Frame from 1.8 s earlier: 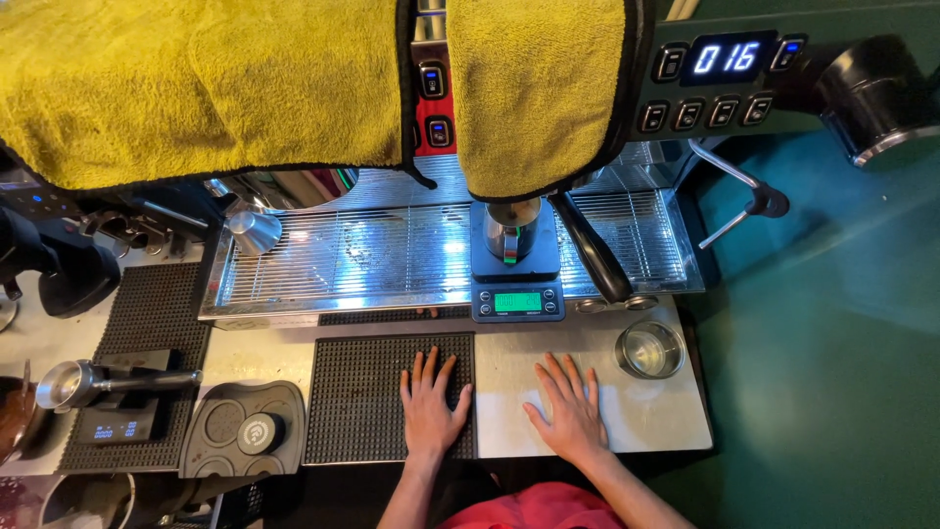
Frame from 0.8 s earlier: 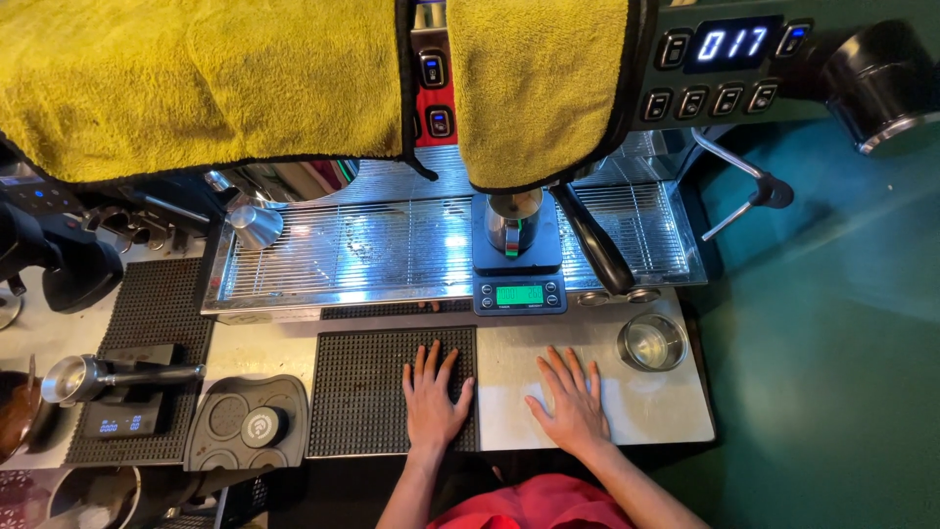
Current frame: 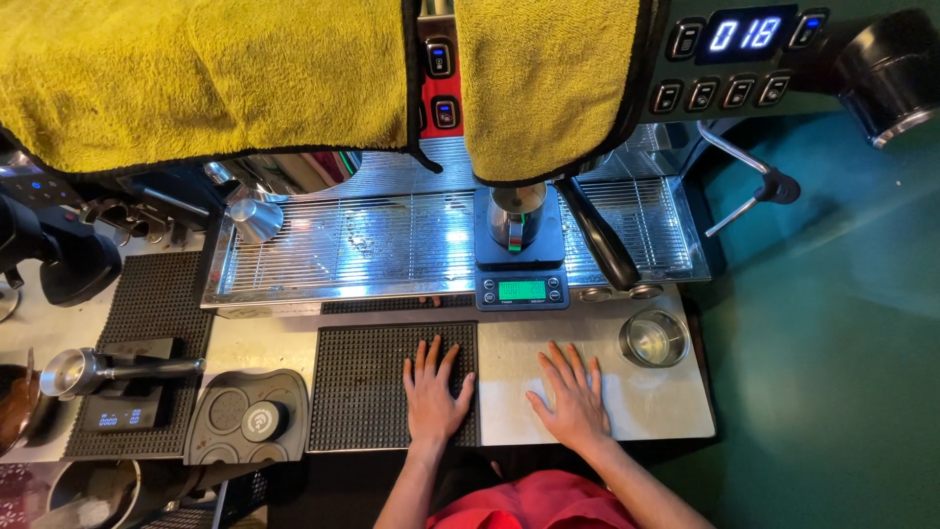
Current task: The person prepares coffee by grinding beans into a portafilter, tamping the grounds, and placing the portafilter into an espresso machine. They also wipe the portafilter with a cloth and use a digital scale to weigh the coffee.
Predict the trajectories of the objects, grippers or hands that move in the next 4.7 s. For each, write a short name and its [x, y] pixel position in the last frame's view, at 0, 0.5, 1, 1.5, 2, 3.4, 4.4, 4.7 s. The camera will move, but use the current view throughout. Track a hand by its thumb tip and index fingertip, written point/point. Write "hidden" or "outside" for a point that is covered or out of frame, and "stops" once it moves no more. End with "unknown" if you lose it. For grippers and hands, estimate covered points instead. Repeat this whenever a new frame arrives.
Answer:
right hand: [530, 394]/[540, 354] [530, 394]/[541, 353] [530, 394]/[540, 353] [529, 394]/[541, 354] [530, 394]/[541, 353] [529, 394]/[541, 353] [683, 268]/[706, 228] [696, 133]/[803, 22]

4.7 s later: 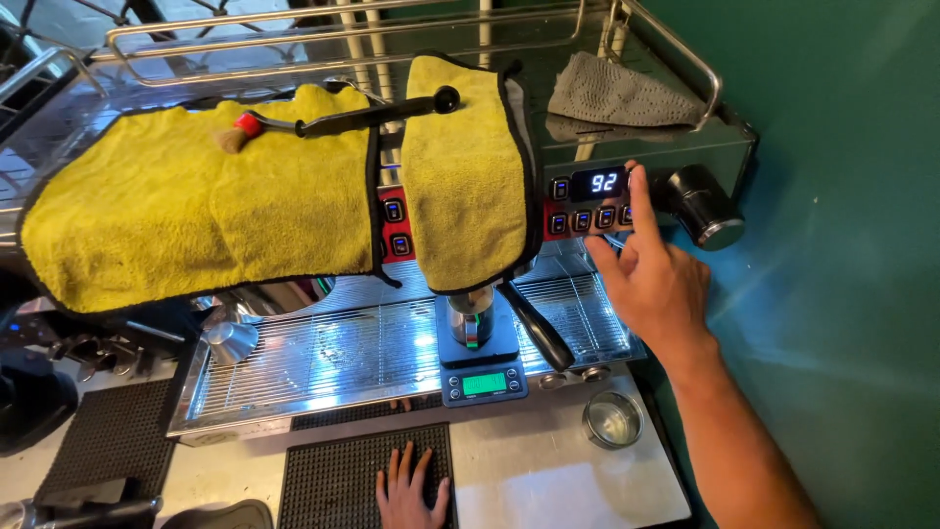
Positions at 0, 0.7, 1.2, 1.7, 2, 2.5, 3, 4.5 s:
black digital scale with green display: [480, 367] [480, 367] [446, 374] [370, 386] [370, 386] [370, 386] [370, 386] hidden
steel pitcher with handle: [470, 319] [470, 319] [434, 319] [357, 330] [357, 330] [357, 330] [357, 330] hidden
spouted portafilter with black handle: [533, 323] [533, 323] [533, 323] [533, 323] [537, 323] [409, 308] [459, 323] outside
left hand: [448, 479]/[428, 449] [447, 426]/[420, 392] [432, 417]/[402, 385] [321, 449]/[310, 425] [443, 487]/[432, 451] [466, 492]/[459, 462] [463, 491]/[458, 462] outside
right hand: [593, 244]/[641, 172] [535, 389]/[537, 361] [487, 393]/[490, 366] [453, 388]/[445, 380] [536, 301]/[519, 307] [421, 292]/[426, 292] [444, 332]/[449, 323] outside

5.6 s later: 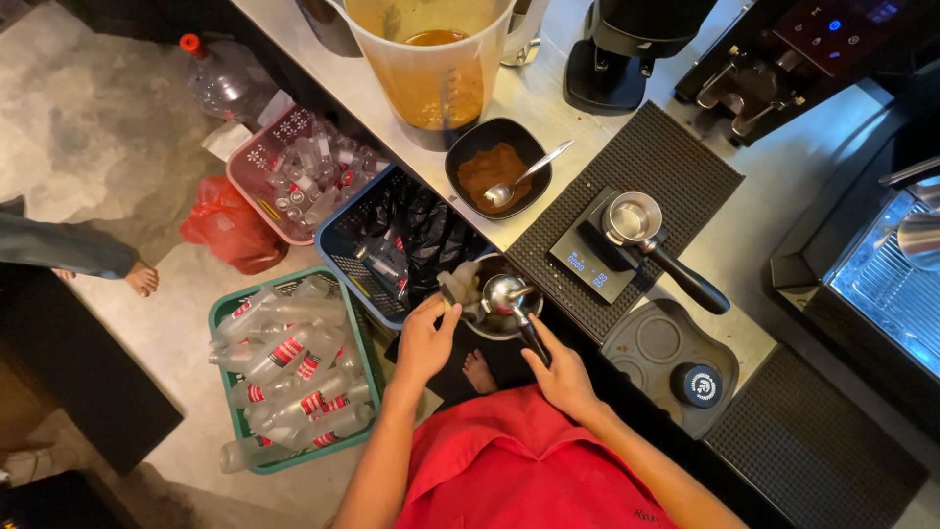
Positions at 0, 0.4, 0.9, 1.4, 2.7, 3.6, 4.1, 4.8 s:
spouted portafilter with black handle: [519, 316] [522, 325] [528, 320] [538, 334] [543, 335] [522, 315] [522, 316] [656, 370]
small yellow and grey cloth: [457, 291] [490, 280] [489, 287] [498, 295] [506, 299] [438, 299] [464, 300] [464, 300]
left hand: [458, 307]/[462, 311] [506, 318]/[492, 289] [518, 302]/[515, 322] [505, 318]/[510, 310] [517, 327]/[524, 302] [417, 294]/[418, 298] [400, 307]/[373, 303] [455, 309]/[454, 290]
right hand: [528, 355]/[533, 316] [532, 365]/[517, 351] [535, 354]/[522, 350] [541, 349]/[522, 346] [546, 349]/[529, 352] [531, 349]/[533, 311] [528, 349]/[531, 313] [623, 393]/[616, 381]

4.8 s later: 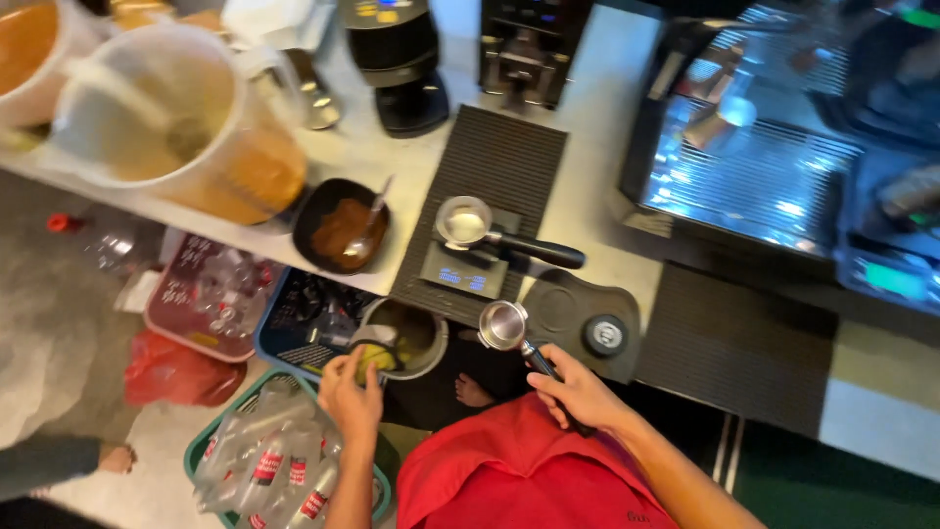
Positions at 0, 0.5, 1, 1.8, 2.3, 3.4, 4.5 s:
spouted portafilter with black handle: [530, 353] [681, 359] [668, 355] [660, 348] [697, 332] stops
portafilter with dosing ring and black handle: [499, 235] [499, 235] [499, 235] [499, 235] [499, 235] [497, 224] [512, 104]
left hand: [371, 367]/[361, 350] [610, 362]/[620, 310] [624, 358]/[622, 305] [446, 305]/[455, 293] [426, 290]/[411, 260] [450, 302]/[421, 234] [449, 309]/[420, 237]
right hand: [533, 379]/[527, 370] [692, 377]/[680, 374] [686, 371]/[676, 363] [657, 362]/[658, 352] [680, 359]/[708, 334] [504, 214]/[527, 252] [526, 123]/[532, 122]

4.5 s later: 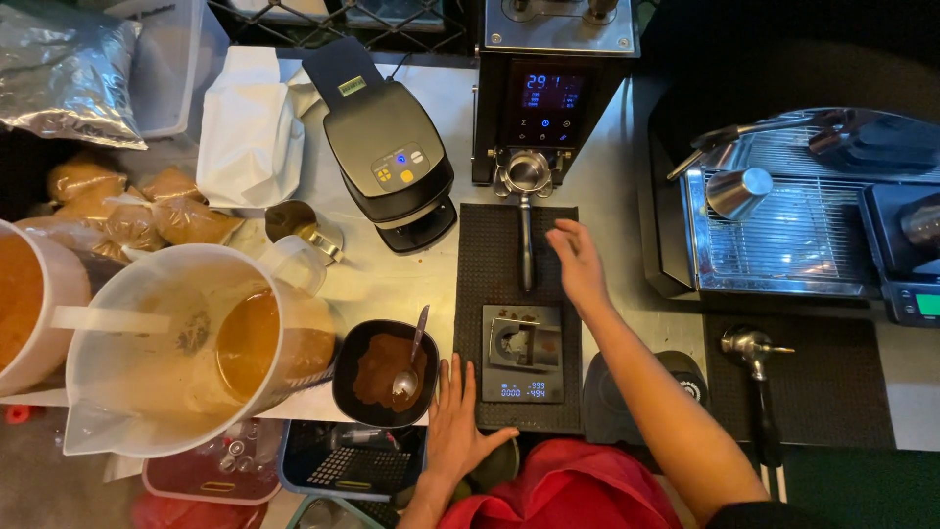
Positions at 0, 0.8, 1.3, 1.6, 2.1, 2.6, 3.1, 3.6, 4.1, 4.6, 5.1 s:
right hand: [554, 233]/[554, 225] [573, 400]/[574, 369] [574, 397]/[570, 374] [574, 397]/[570, 375] [576, 395]/[570, 376] [579, 392]/[569, 379] [578, 388]/[567, 377] [567, 338]/[601, 264] [581, 392]/[576, 367] [580, 385]/[575, 360] [600, 362]/[626, 313]

